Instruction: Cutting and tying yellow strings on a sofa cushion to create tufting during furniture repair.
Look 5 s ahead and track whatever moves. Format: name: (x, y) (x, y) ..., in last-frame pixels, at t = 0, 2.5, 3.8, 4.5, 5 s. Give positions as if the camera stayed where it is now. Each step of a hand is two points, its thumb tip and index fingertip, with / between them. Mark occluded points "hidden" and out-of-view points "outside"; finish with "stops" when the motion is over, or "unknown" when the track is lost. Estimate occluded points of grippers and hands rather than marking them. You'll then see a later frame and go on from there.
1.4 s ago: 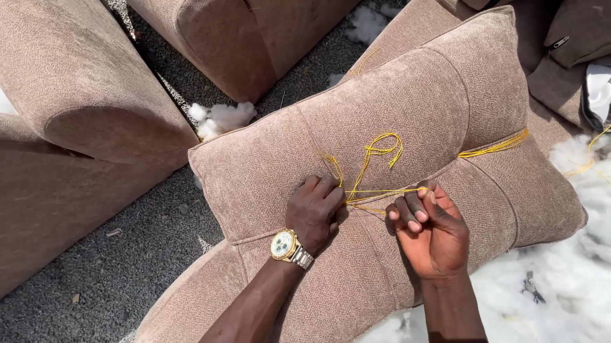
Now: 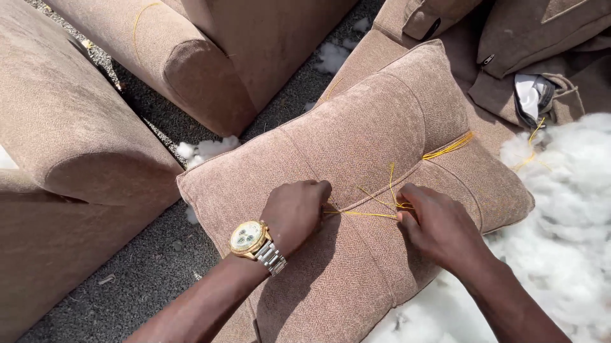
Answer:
yellow tufting string: (372, 208) (369, 269) (369, 240) (373, 193) (367, 199)
left hand: (318, 209)/(319, 205) (332, 234)/(322, 240) (331, 261)/(320, 268) (329, 262)/(316, 271) (321, 264)/(313, 264)
right hand: (399, 215)/(401, 208) outside outside (334, 242)/(329, 251) (345, 225)/(357, 259)

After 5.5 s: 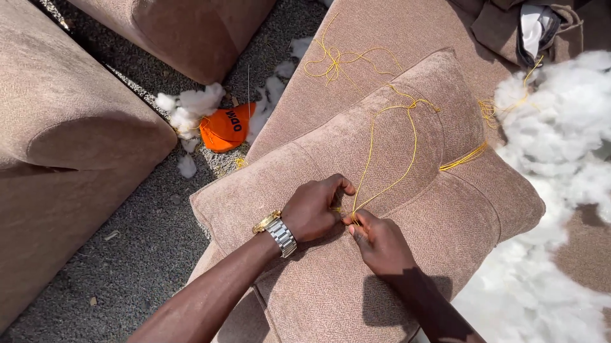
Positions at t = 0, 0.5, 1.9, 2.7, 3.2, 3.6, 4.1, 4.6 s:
yellow tufting string: (377, 171) (384, 180) (379, 169) (416, 247) (421, 243) (353, 200) (347, 195) (344, 195)
left hand: (340, 219)/(348, 198) (341, 208)/(341, 192) (356, 222)/(352, 224) (352, 223)/(356, 224) (351, 223)/(349, 218) (345, 220)/(342, 215) (346, 218)/(341, 216) (345, 222)/(337, 217)
right hand: (353, 237)/(349, 236) (359, 225)/(358, 237) (376, 219)/(370, 225) (480, 277)/(458, 264) outside/(561, 278) (379, 227)/(384, 208) (363, 227)/(360, 218) (358, 227)/(355, 222)

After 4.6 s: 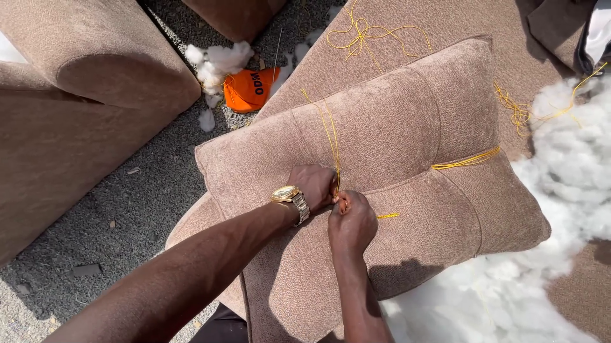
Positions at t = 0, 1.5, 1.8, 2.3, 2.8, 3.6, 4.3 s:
yellow tufting string: (337, 171) (339, 165) (336, 165) (333, 164) (333, 160) stops
left hand: (333, 198)/(327, 192) (327, 200)/(330, 199) (329, 201)/(330, 202) (330, 213)/(324, 204) (329, 204)/(329, 200) (331, 209)/(329, 206) (341, 209)/(345, 200)
right hand: (341, 204)/(339, 199) (334, 203)/(331, 203) (334, 205)/(332, 208) (337, 208)/(334, 208) (338, 209)/(336, 212) stops

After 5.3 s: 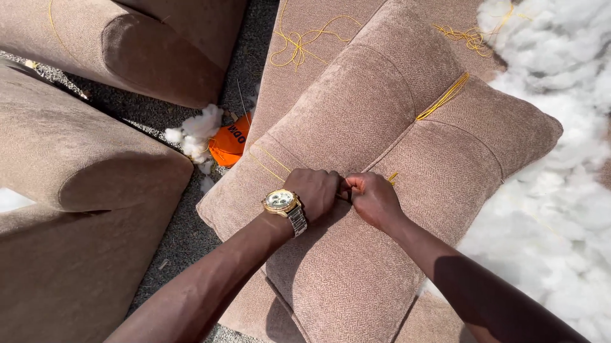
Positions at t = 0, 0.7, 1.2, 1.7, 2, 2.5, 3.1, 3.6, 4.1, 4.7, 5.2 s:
yellow tufting string: (282, 170) (319, 188) (327, 192) (326, 184) (335, 184) (349, 201) (365, 149) (365, 158) (369, 145) (357, 138) (355, 147)
left hand: (330, 194)/(326, 190) (293, 139)/(305, 155) (290, 141)/(299, 152) (287, 134)/(295, 146) (290, 130)/(301, 144) (324, 154)/(329, 169) (345, 191)/(343, 181) (348, 184)/(344, 184) (343, 183)/(338, 187) (324, 185)/(324, 174) (320, 184)/(314, 170)
right hand: (348, 196)/(343, 201) (344, 197)/(337, 199) (380, 208)/(387, 208) (358, 188)/(364, 208) (370, 200)/(371, 214) (357, 189)/(346, 175) (366, 170)/(357, 178) (383, 129)/(372, 119) (389, 119)/(415, 87) (334, 183)/(336, 179) (331, 190)/(329, 184)

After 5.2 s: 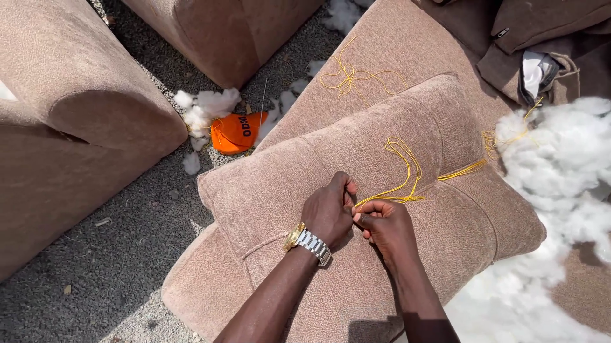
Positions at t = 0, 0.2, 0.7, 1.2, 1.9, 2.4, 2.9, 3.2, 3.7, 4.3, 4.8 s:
yellow tufting string: (396, 189) (395, 191) (390, 182) (387, 188) (393, 184) (393, 187) (385, 218) (382, 205) (381, 210) (379, 215) (419, 168)
left hand: (350, 208)/(351, 194) (349, 210)/(350, 197) (353, 215)/(350, 200) (348, 213)/(351, 201) (362, 226)/(360, 213) (357, 219)/(352, 219) (335, 223)/(337, 212) (360, 219)/(355, 222) (348, 165)/(348, 183) (343, 160)/(344, 177) (255, 225)/(219, 203)
right hand: (354, 218)/(354, 212) (360, 219)/(359, 215) (367, 207)/(363, 208) (363, 216)/(360, 216) (368, 216)/(363, 217) (366, 214)/(361, 217) (421, 251)/(422, 262) (436, 197)/(430, 200) (403, 217)/(393, 217) (432, 235)/(421, 233) (500, 259)/(550, 219)

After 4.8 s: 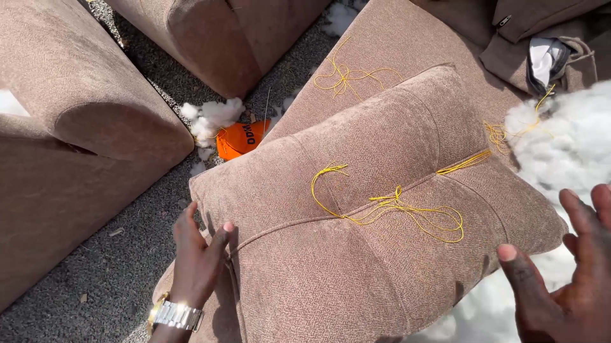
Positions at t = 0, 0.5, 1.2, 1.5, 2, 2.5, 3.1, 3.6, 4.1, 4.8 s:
brown sofa cushion: (372, 205) (361, 204) (382, 184) (409, 168) (391, 183) (394, 175) (410, 173) (396, 172) (407, 163) (403, 103)
left hand: (233, 222)/(201, 201) (229, 228)/(216, 233) (258, 172)/(243, 145) (321, 137)/(278, 129) (320, 148)/(286, 140) (314, 148)/(285, 139) (366, 133)/(331, 97) (364, 128)/(332, 91) (358, 133)/(325, 98) (395, 112)/(383, 85)
right hand: (493, 250)/(547, 203) (338, 193)/(365, 147) (564, 189)/(564, 197) (558, 191)/(585, 189) (520, 64)/(546, 72) (537, 73)/(562, 76) (428, 109)/(451, 78) (418, 93)/(447, 69) (458, 283)/(436, 270) (516, 185)/(520, 176)

